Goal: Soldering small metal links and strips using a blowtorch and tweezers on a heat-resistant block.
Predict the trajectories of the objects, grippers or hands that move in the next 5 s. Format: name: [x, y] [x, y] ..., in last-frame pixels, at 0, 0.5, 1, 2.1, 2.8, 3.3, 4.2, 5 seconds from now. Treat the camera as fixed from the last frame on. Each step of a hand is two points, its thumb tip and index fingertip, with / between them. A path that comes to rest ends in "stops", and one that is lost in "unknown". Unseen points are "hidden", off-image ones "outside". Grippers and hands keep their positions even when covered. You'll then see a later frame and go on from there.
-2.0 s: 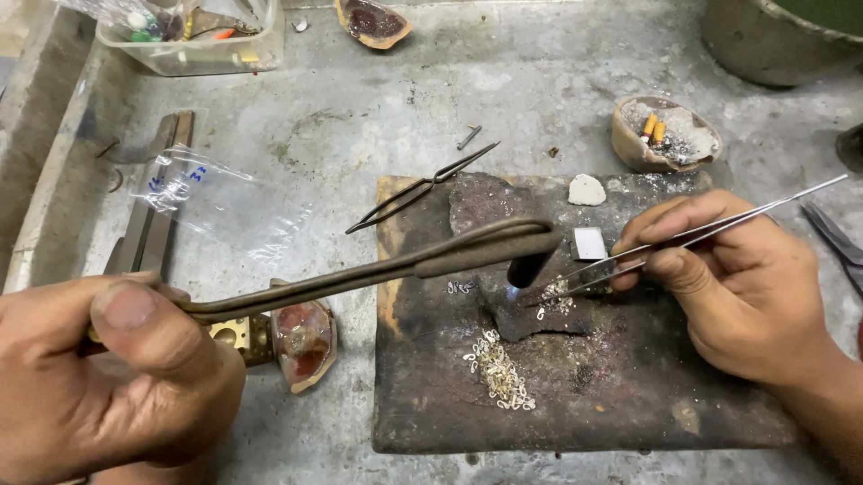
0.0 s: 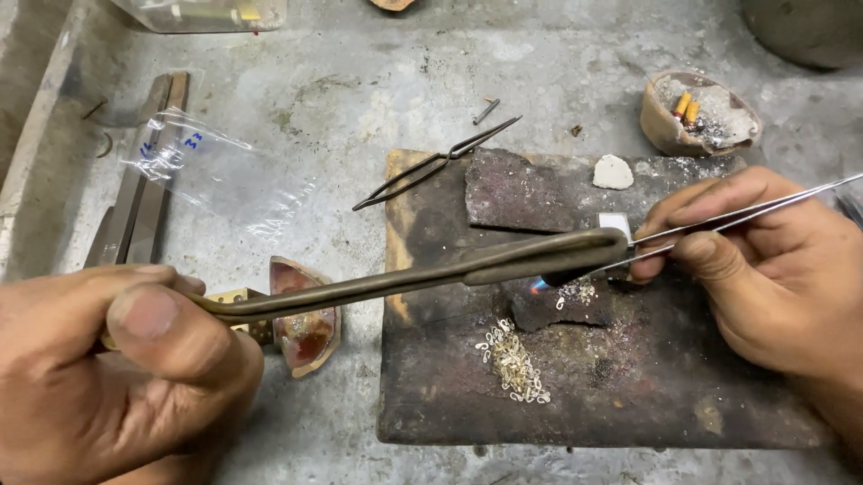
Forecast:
brass blowtorch: hidden [383, 286] [386, 284] [343, 216] [317, 208] [353, 243] [432, 317] [427, 303]
long silver tweezers: [715, 226] [722, 226] [722, 226] [786, 259] [751, 245] [768, 233] [772, 227] [762, 224]
right hand: [687, 243]/[687, 223] [684, 243]/[685, 227] [685, 244]/[689, 225] [777, 273]/[740, 260] [731, 266]/[705, 255] [744, 253]/[724, 245] [743, 249]/[726, 230] [738, 244]/[724, 228]

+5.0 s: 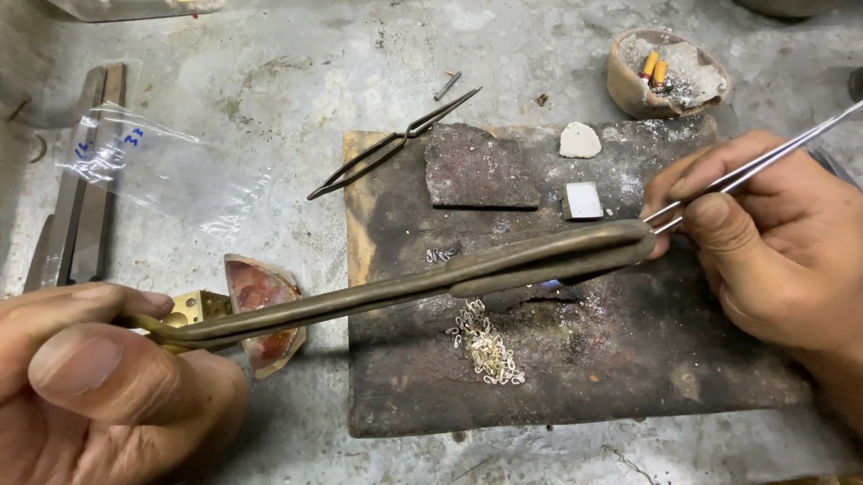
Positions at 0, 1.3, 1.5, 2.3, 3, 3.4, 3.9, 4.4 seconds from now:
brass blowtorch: [384, 292] [386, 298] [386, 297] [394, 301] [394, 299] [395, 298] [377, 295] [332, 271]
long silver tweezers: [724, 185] [721, 188] [720, 188] [721, 190] [723, 190] [722, 189] [730, 168] [764, 149]
left hand: [58, 336]/[98, 302] [55, 342]/[98, 302] [47, 346]/[98, 304] [72, 344]/[112, 305] [68, 344]/[111, 306] [65, 345]/[107, 304] [24, 354]/[97, 319] [4, 342]/[95, 329]
right hand: [700, 207]/[687, 191] [702, 207]/[688, 192] [703, 208]/[691, 192] [705, 208]/[689, 194] [709, 206]/[697, 190] [711, 203]/[701, 186] [759, 143]/[745, 147] [740, 132]/[739, 146]

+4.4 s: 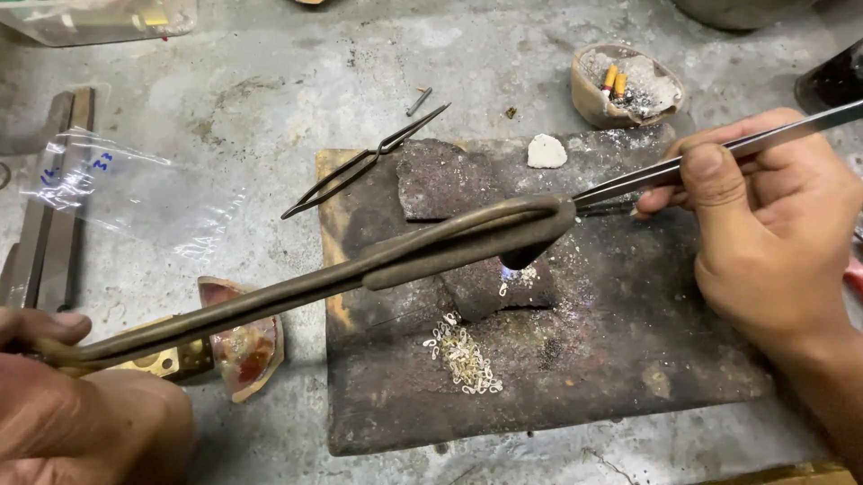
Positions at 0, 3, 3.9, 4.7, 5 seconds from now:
brass blowtorch: [310, 287] [317, 302] [352, 337] [359, 329] [352, 317]
long silver tweezers: [715, 154] [626, 189] [637, 186] [629, 192] [629, 189]
left hand: outside/[64, 358] outside/[41, 373] [122, 347]/[100, 355] [35, 363]/[51, 349] [54, 363]/[52, 342]
right hand: [692, 139]/[693, 152] [606, 195]/[598, 207] [631, 177]/[632, 212] [617, 187]/[614, 215] [617, 187]/[610, 210]

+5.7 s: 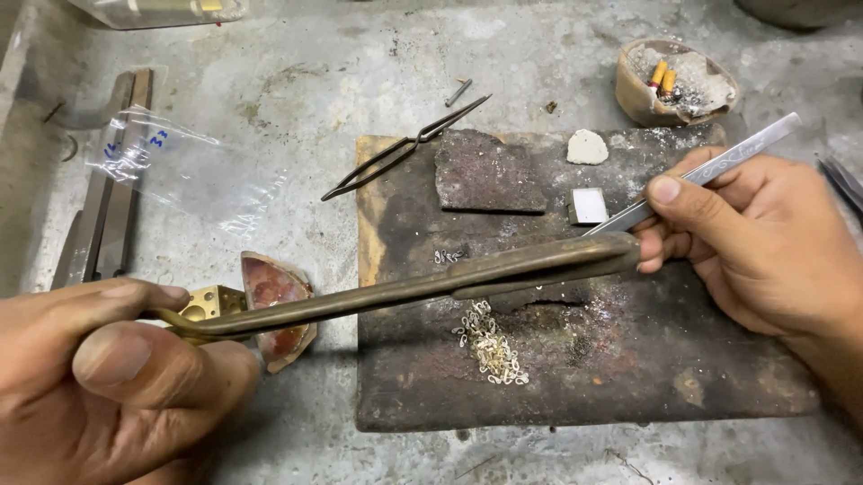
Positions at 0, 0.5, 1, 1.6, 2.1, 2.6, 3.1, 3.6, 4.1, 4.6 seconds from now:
brass blowtorch: [391, 294] [395, 318] [389, 305] [390, 296] [390, 296] [394, 294] [391, 293] [388, 296] [365, 260] [345, 220]
left hand: [130, 312]/[124, 301] [160, 319]/[131, 322] [114, 319]/[128, 315] [119, 307]/[130, 310] [119, 307]/[129, 308] [129, 307]/[141, 311] [132, 300]/[141, 311] [122, 308]/[134, 312] [67, 289]/[127, 294] [60, 262]/[119, 256]

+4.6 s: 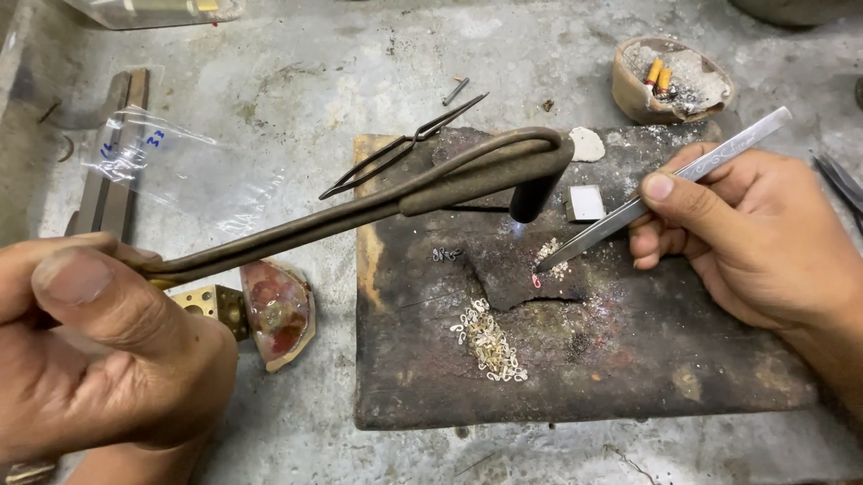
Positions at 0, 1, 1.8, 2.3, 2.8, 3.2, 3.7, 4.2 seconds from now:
brass blowtorch: [344, 217] [347, 218] [381, 262] [397, 293] [402, 321] [417, 310] [417, 308] [373, 288]
long silver tweezers: [663, 190] [669, 186] [686, 195] [702, 187] [731, 207] [729, 222] [728, 223] [705, 209]
left hand: [59, 259]/[117, 253] [73, 250]/[128, 261] [112, 275]/[154, 281] [114, 321]/[140, 300] [117, 334]/[129, 311] [152, 314]/[158, 305] [154, 311]/[163, 305] [78, 313]/[122, 305]
right hand: [651, 180]/[645, 210] [661, 181]/[655, 199] [671, 186]/[670, 205] [678, 192]/[666, 201] [727, 212]/[721, 208] [716, 232]/[716, 219] [716, 232]/[713, 220] [693, 198]/[699, 217]

